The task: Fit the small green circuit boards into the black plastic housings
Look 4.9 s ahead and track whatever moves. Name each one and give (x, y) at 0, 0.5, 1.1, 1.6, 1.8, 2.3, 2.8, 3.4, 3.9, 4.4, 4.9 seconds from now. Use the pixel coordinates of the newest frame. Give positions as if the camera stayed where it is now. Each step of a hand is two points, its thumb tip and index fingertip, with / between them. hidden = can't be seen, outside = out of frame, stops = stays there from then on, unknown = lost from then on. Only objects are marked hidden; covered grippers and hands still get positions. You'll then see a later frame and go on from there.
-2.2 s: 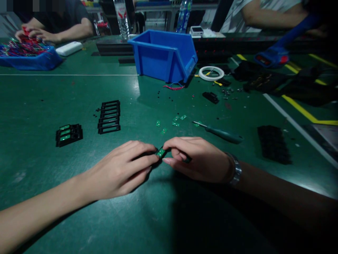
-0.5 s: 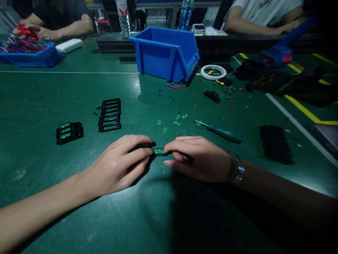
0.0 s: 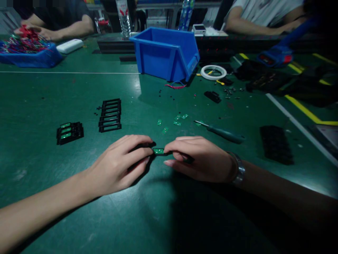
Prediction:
right hand: (168, 166)/(166, 156) (168, 165)/(164, 154) (169, 166)/(165, 157) (169, 167)/(163, 154) (168, 165)/(163, 153) (169, 163)/(162, 151) (169, 163)/(163, 153) (169, 163)/(162, 152) (169, 163)/(162, 152) (170, 157)/(163, 150) (135, 96)/(136, 95)

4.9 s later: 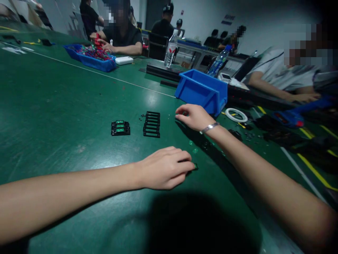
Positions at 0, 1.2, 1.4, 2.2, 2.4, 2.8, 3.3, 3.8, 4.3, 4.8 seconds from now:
small green circuit board: hidden hidden (197, 165) (197, 174) stops
black plastic housing: (195, 167) (195, 166) (197, 167) (198, 175) stops
left hand: (187, 174)/(194, 171) (187, 172)/(194, 169) (188, 174)/(197, 170) (185, 179)/(198, 179) stops
right hand: (177, 117)/(176, 115) (184, 128)/(185, 131) (210, 167)/(207, 169) (226, 184)/(219, 180) (225, 186)/(219, 179) (225, 186)/(217, 179) (224, 186)/(217, 180) (223, 183)/(214, 175) (221, 173)/(219, 174) (219, 170)/(220, 176)

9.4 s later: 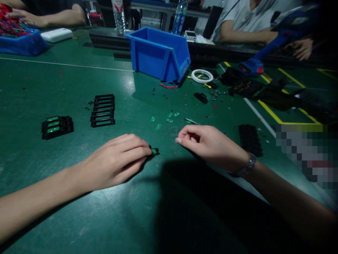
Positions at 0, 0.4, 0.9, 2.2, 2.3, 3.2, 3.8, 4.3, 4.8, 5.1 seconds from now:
left hand: (142, 162)/(154, 156) (142, 162)/(154, 156) (141, 159)/(152, 154) (139, 152)/(147, 148) stops
right hand: (177, 140)/(181, 144) (178, 140)/(181, 143) (176, 140)/(179, 141) (178, 140)/(175, 135) (178, 140)/(175, 135) (179, 140)/(173, 136) (179, 141)/(174, 136) (180, 142)/(174, 137) (181, 143)/(175, 138) (182, 143)/(175, 140)

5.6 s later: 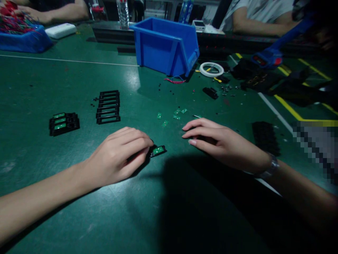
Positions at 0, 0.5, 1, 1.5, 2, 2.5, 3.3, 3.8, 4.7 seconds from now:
right hand: (192, 143)/(183, 141) (191, 141)/(183, 141) (190, 140)/(183, 140) (192, 136)/(189, 141) (192, 139)/(186, 136) (191, 138)/(187, 136) (190, 138)/(187, 137) (190, 138)/(191, 141) (189, 138)/(192, 141)

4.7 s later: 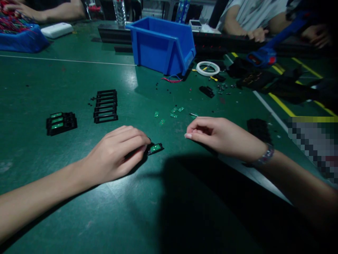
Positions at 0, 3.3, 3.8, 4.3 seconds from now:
right hand: (186, 136)/(189, 139) outside unknown

